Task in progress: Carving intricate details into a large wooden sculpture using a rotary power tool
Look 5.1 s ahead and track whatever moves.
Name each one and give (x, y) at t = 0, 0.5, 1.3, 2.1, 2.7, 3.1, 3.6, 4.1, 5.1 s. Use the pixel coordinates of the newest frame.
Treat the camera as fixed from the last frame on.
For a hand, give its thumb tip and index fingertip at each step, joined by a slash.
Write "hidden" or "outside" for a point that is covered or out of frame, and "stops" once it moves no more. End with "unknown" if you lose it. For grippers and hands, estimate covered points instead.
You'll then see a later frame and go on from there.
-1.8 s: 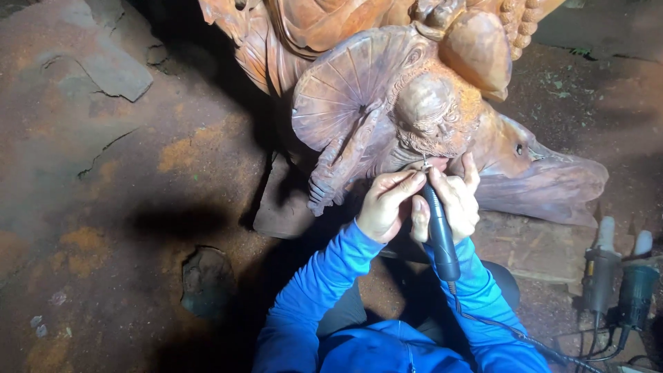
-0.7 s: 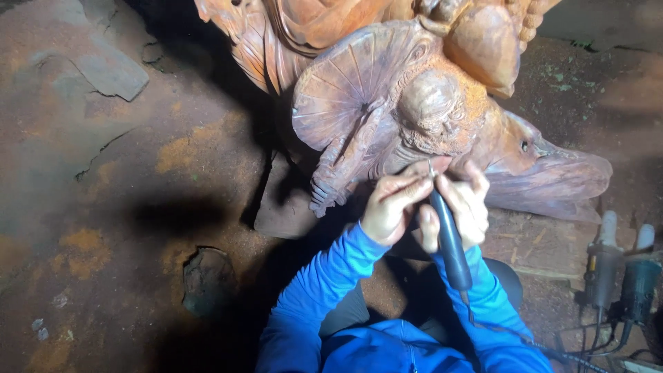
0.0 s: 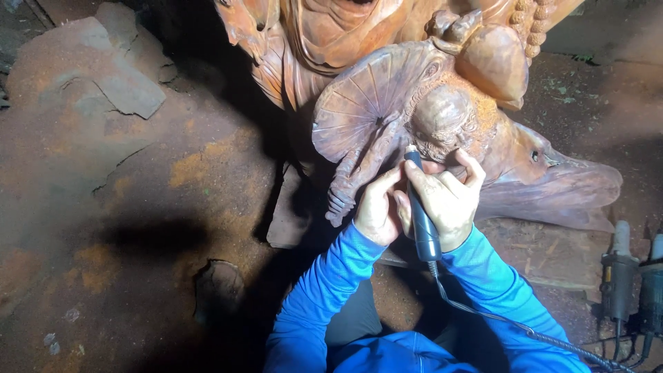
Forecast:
dark blue rotary carving tool: (421, 207) (422, 203) (428, 219) (425, 202) (427, 203) (430, 197) (427, 193) (426, 192) (420, 195)
left hand: (406, 154)/(414, 161) (404, 150)/(408, 159) (409, 168)/(424, 175) (410, 150)/(422, 166) (410, 158)/(435, 165) (408, 156)/(434, 161) (407, 150)/(433, 158) (404, 149)/(429, 157) (401, 145)/(425, 153)
right hand: (395, 191)/(405, 161) (402, 181)/(408, 156) (405, 227)/(417, 189) (407, 200)/(410, 175) (410, 198)/(412, 174) (411, 199)/(409, 175) (413, 194)/(412, 170) (411, 193)/(409, 168) (405, 195)/(404, 171)

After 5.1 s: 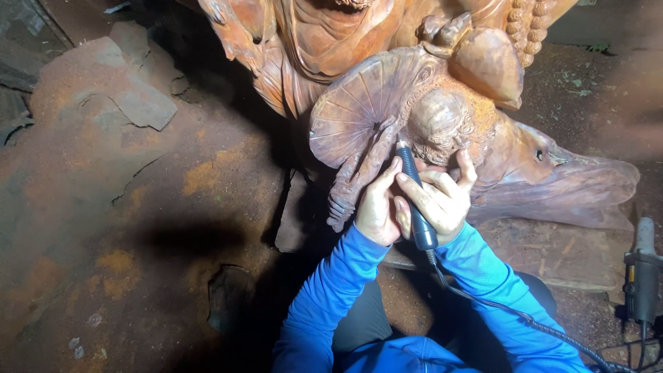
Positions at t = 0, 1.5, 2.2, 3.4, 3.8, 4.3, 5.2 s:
dark blue rotary carving tool: (416, 199) (426, 210) (424, 203) stops
left hand: (395, 149)/(421, 156) (411, 156)/(426, 166) (404, 148)/(422, 160) (406, 147)/(419, 162) (406, 148)/(420, 163) (410, 151)/(425, 165) (413, 149)/(423, 167)
right hand: (399, 200)/(397, 176) (404, 210)/(408, 185) stops

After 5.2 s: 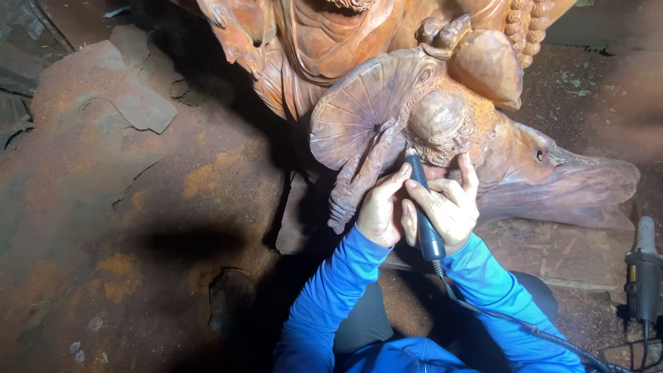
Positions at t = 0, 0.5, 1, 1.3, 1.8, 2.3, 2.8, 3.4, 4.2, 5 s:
dark blue rotary carving tool: (424, 206) (427, 204) (427, 204) (422, 198) (422, 197) (496, 263) (557, 291) (583, 311) (605, 327) (584, 323)
left hand: (413, 151)/(423, 168) (410, 149)/(429, 160) (403, 152)/(429, 156) (397, 155)/(426, 160) (399, 156)/(427, 161) (422, 276)/(437, 266) (375, 296)/(359, 268) (312, 284)/(313, 282) outside outside/(381, 371)
right hand: (407, 202)/(407, 182) (409, 202)/(408, 179) (409, 205)/(409, 182) (400, 200)/(402, 176) (400, 197)/(403, 172) (482, 276)/(492, 255) (560, 305)/(562, 274) (583, 322)/(597, 285) (595, 330)/(604, 318) (579, 324)/(602, 302)

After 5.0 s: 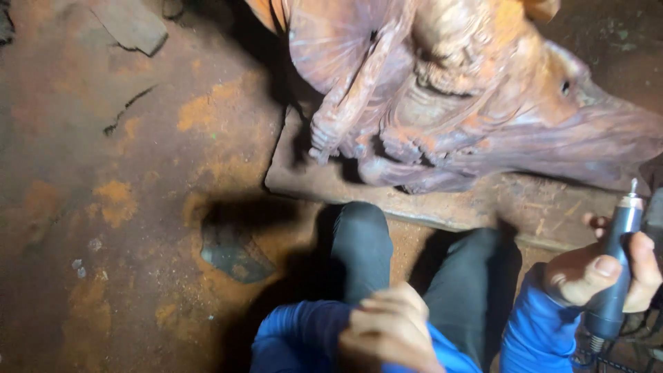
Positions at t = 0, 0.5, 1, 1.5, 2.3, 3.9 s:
dark blue rotary carving tool: (615, 264) outside outside outside outside hidden
carved wooden figure with round hat: (456, 85) (456, 85) (405, 66) (419, 75) (436, 90) (435, 91)
left hand: (369, 306)/(370, 300) outside outside outside/(270, 4) outside (431, 96)/(413, 56)
right hand: (610, 265)/(644, 241) outside outside outside outside outside

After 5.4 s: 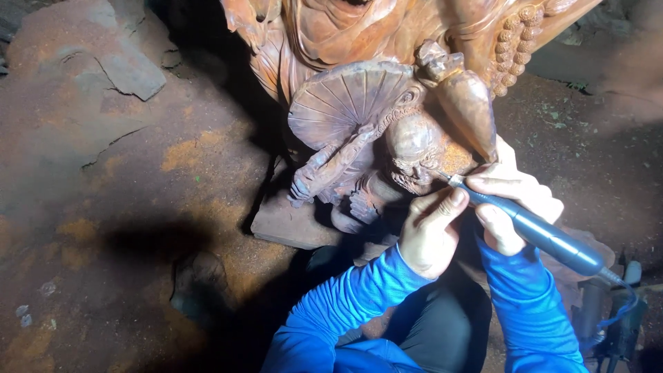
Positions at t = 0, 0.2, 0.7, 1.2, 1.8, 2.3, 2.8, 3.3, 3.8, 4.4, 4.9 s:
left hand: (463, 196)/(477, 185) (463, 198)/(477, 186) (455, 184)/(470, 180) (457, 179)/(470, 176) (460, 173)/(473, 174) (460, 174)/(472, 172) (459, 173)/(472, 168) stops
right hand: (478, 213)/(477, 181) (478, 215)/(477, 184) (470, 205)/(469, 177) (472, 198)/(469, 171) (479, 197)/(472, 169) (479, 202)/(475, 174) (476, 199)/(473, 172) (476, 197)/(473, 171) (476, 195)/(473, 171) (479, 198)/(473, 170) (483, 193)/(476, 166)

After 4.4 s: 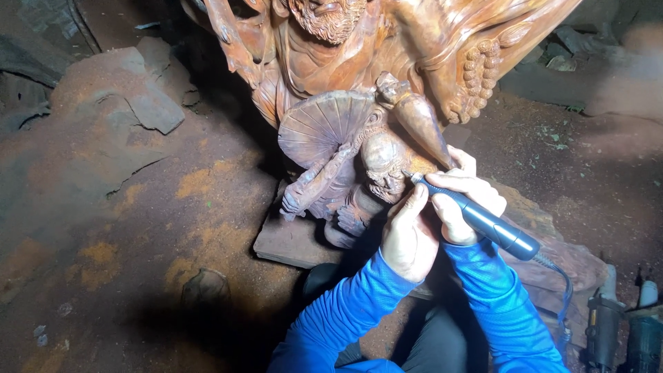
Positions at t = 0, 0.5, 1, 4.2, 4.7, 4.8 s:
dark blue rotary carving tool: (480, 218) (481, 214) (488, 231) (523, 307) (496, 287) (494, 286)
left hand: (421, 181)/(434, 174) (421, 178)/(433, 173) (439, 192)/(448, 183) unknown
right hand: (433, 200)/(428, 176) (439, 196)/(434, 173) (450, 214)/(446, 186) (500, 262)/(520, 240) (473, 244)/(487, 224) (470, 248)/(482, 228)

